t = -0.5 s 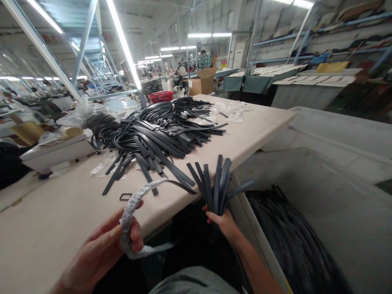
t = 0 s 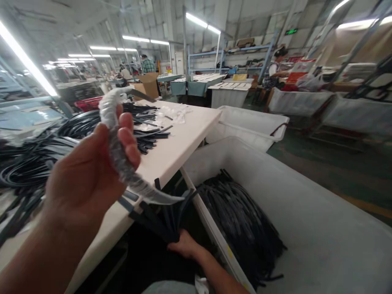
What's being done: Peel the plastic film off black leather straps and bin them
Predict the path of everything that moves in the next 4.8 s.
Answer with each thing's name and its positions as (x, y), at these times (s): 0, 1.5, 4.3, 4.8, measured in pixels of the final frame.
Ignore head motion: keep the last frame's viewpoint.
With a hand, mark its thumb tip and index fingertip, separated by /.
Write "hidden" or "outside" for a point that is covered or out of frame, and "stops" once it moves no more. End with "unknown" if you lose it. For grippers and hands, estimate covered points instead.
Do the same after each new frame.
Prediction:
bunch of black leather straps: (168, 222) (148, 223) hidden hidden
translucent plastic film strip: hidden hidden outside (26, 270)
left hand: (106, 133)/(122, 116) (47, 280)/(87, 240) outside outside/(57, 288)
right hand: (166, 247)/(168, 242) (135, 266)/(140, 261) unknown

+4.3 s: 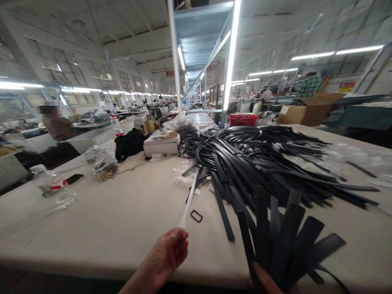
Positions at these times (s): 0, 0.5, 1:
translucent plastic film strip: (189, 200) (203, 240) (206, 241)
left hand: (182, 231)/(181, 235) (209, 279)/(213, 287) (218, 271)/(216, 277)

